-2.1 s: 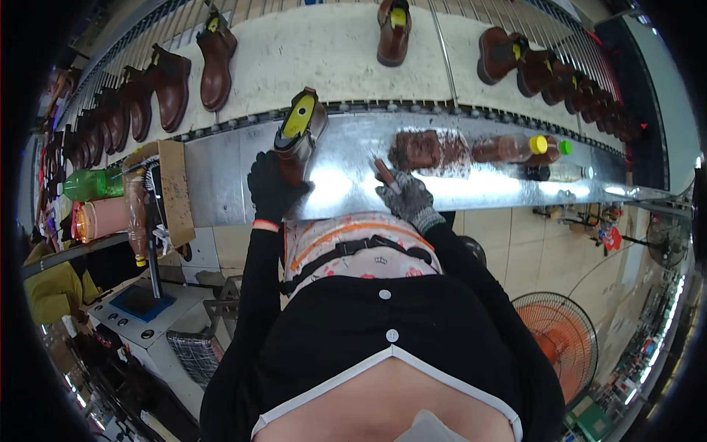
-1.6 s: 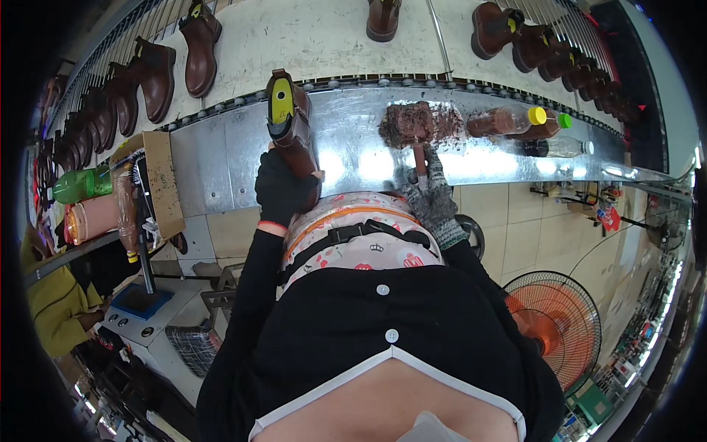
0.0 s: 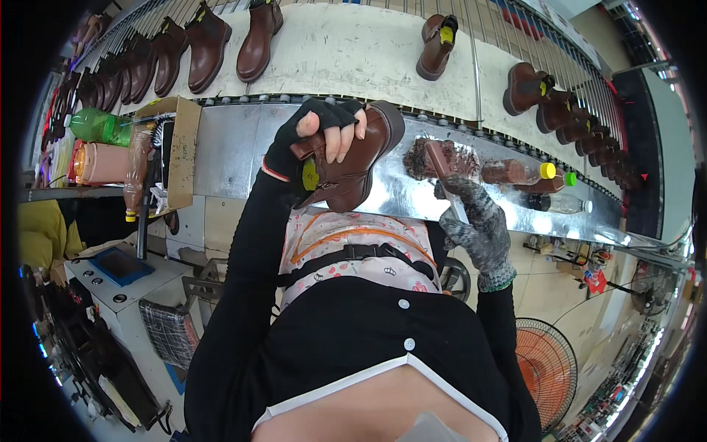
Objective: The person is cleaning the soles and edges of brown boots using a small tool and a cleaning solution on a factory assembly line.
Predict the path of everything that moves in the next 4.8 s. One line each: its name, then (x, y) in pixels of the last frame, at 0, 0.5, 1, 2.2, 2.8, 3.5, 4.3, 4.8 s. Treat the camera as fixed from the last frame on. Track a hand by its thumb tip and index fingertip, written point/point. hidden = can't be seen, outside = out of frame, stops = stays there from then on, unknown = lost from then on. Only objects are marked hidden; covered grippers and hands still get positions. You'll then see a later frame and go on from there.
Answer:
brown leather ankle boot: (350, 158) (354, 154) (342, 149) (351, 157) (351, 157) (348, 155) (314, 135) (303, 134)
small brown-tipped applicator tool: (444, 175) (426, 167) (436, 218) (437, 173) (412, 167) (411, 164) (359, 148) (351, 162)
left hand: (306, 117)/(324, 159) (306, 113)/(327, 157) (271, 105)/(303, 149) (302, 126)/(324, 158) (302, 125)/(324, 160) (297, 117)/(322, 156) (248, 78)/(276, 116) (232, 80)/(262, 108)
right hand: (450, 217)/(454, 178) (435, 213)/(427, 183) (428, 228)/(446, 209) (442, 213)/(439, 182) (425, 214)/(410, 183) (427, 216)/(416, 180) (385, 187)/(362, 165) (375, 184)/(352, 172)

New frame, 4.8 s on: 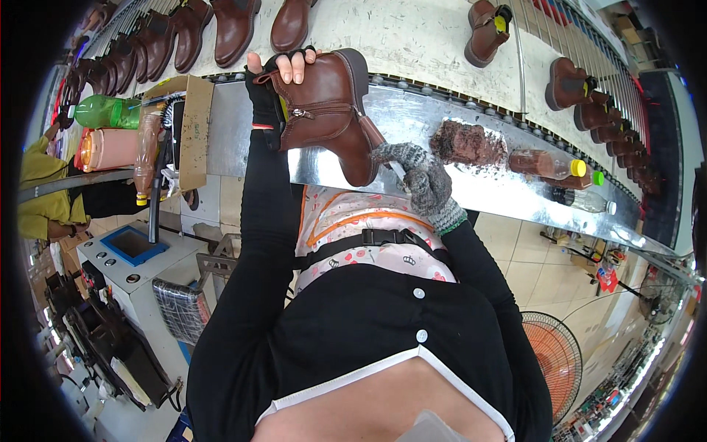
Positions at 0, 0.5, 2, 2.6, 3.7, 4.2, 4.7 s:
brown leather ankle boot: (328, 113) (324, 113) (346, 107) (357, 134) (387, 148) (396, 139) (393, 75)
small brown-tipped applicator tool: (381, 146) (393, 162) (439, 171) (442, 165) (445, 211) (459, 220) (478, 181)
left hand: (247, 55)/(282, 84) (240, 56)/(275, 80) (301, 49)/(287, 44) (330, 128)/(282, 112) (378, 184)/(364, 149) (381, 156)/(375, 143) (379, 80)/(378, 71)
right hand: (407, 172)/(382, 155) (419, 170)/(393, 167) (492, 163)/(443, 159) (494, 159)/(442, 149) (480, 220)/(444, 210) (464, 259)/(458, 229) (457, 203)/(476, 181)

